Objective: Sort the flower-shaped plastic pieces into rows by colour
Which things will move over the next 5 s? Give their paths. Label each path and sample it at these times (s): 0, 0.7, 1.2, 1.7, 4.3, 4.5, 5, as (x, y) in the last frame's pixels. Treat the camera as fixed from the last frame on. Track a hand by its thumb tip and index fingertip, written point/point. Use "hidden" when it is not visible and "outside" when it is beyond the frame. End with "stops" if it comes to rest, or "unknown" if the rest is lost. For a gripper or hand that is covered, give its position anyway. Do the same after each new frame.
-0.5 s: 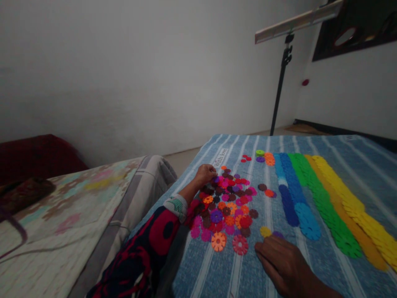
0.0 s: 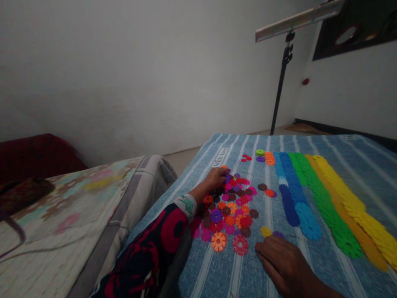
small purple plastic flower: (226, 178) (221, 175) (222, 172) (224, 175) hidden (237, 174) (237, 174)
left hand: (224, 179)/(230, 176) (217, 178)/(221, 174) (217, 174)/(221, 168) (221, 178)/(223, 175) (244, 160)/(242, 161) (231, 164)/(230, 165) (212, 176)/(214, 176)
right hand: (265, 252)/(256, 256) (266, 252)/(257, 256) (265, 252)/(257, 257) (265, 251)/(259, 260) (258, 239)/(259, 252) (259, 241)/(258, 253) (263, 247)/(261, 259)

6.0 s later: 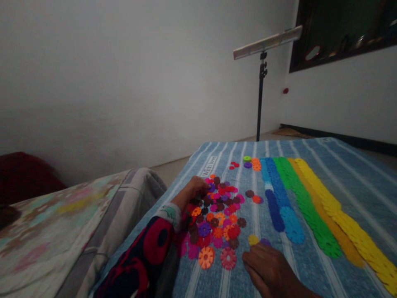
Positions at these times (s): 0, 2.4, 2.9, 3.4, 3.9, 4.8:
left hand: (211, 188)/(205, 188) (242, 168)/(240, 168) (217, 184)/(216, 185) (193, 205)/(194, 205) (178, 233)/(178, 228) (222, 197)/(221, 189)
right hand: (251, 261)/(250, 274) (246, 252)/(249, 266) (251, 260)/(248, 271) (253, 264)/(247, 270) stops

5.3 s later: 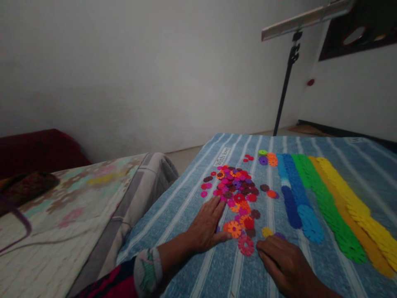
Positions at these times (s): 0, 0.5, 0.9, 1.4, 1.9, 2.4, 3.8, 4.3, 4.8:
pile of mixed-colour plastic flower pieces: (234, 199) (236, 191) (231, 185) (232, 185) (230, 181) stops
orange plastic flower: hidden hidden hidden hidden hidden hidden hidden (248, 162) (265, 154)
left hand: (229, 238)/(226, 203) (243, 201)/(240, 183) (249, 213)/(252, 204) (250, 220)/(252, 204) (237, 182)/(237, 180) (238, 185)/(237, 188) (210, 168)/(214, 170) stops
right hand: (266, 250)/(257, 253) (265, 251)/(258, 254) (264, 250)/(258, 254) (264, 249)/(258, 253) (265, 249)/(257, 252) (265, 248)/(258, 253) (235, 186)/(235, 187) (251, 164)/(249, 168) (262, 157)/(264, 154)

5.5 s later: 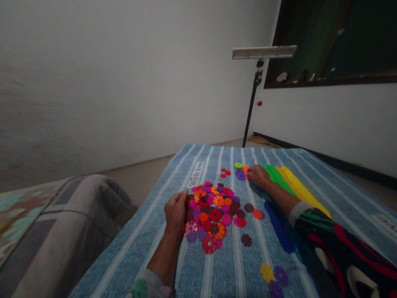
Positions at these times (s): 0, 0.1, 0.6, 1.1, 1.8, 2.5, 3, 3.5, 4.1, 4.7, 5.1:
orange plastic flower: (257, 214) (257, 214) (257, 214) (258, 212) (255, 213) (255, 217) (245, 212) (229, 202) (229, 202) (227, 202) (243, 181)
right hand: (248, 173)/(247, 174) (248, 175)/(248, 176) (252, 201)/(252, 205) (263, 214)/(261, 215) (266, 212)/(262, 213) (259, 216)/(256, 217) (248, 209)/(249, 212) (231, 203)/(234, 204) (232, 202)/(232, 202) (230, 201)/(230, 201) (243, 180)/(245, 183)

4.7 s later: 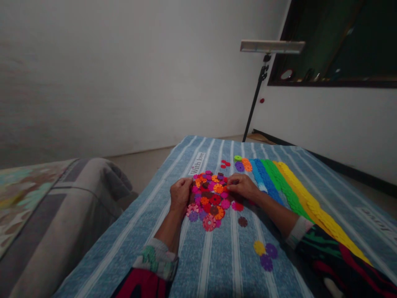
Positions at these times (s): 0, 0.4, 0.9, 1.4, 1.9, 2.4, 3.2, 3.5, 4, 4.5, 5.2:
orange plastic flower: (226, 188) (242, 170) (247, 166) (248, 169) (248, 169) (248, 169) hidden hidden hidden hidden hidden
orange plastic flower: hidden (218, 188) (218, 188) (218, 188) (218, 188) (217, 189) (242, 164) (248, 170) stops
right hand: (228, 189)/(228, 188) (241, 171)/(242, 173) (250, 170)/(248, 171) (253, 168)/(250, 168) (234, 180)/(232, 182) (217, 188)/(221, 190) (238, 173)/(239, 172) (252, 172)/(251, 172) (251, 172)/(250, 171) (250, 172)/(251, 173) (229, 179)/(229, 182)

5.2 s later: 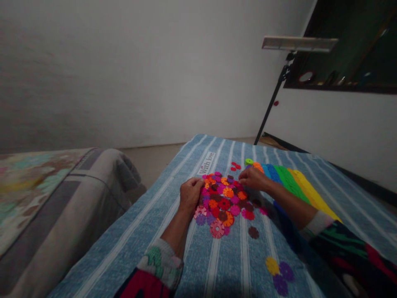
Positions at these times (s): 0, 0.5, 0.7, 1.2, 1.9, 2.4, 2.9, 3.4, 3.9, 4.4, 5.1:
orange plastic flower: (225, 181) (225, 181) (225, 182) (254, 168) (260, 173) (260, 173) (260, 173) (260, 173) (260, 173) hidden hidden
orange plastic flower: (228, 193) (228, 193) (228, 193) (228, 193) (228, 193) (228, 193) (228, 193) (227, 192) (226, 195) (242, 184) (260, 172)
left hand: (204, 181)/(205, 183) (204, 181)/(205, 184) (204, 181)/(205, 183) (204, 180)/(205, 182) (204, 180)/(205, 182) (204, 180)/(205, 182) (205, 181)/(206, 183) (205, 181)/(206, 182) (204, 181)/(206, 183) (211, 187)/(212, 181) (211, 188)/(209, 195)
right hand: (240, 182)/(240, 185) (227, 186)/(227, 183) (227, 184)/(226, 183) (255, 166)/(255, 168) (264, 170)/(262, 172) (263, 175)/(263, 174) (263, 175)/(262, 175) (227, 194)/(231, 194) (230, 195)/(229, 195) unknown

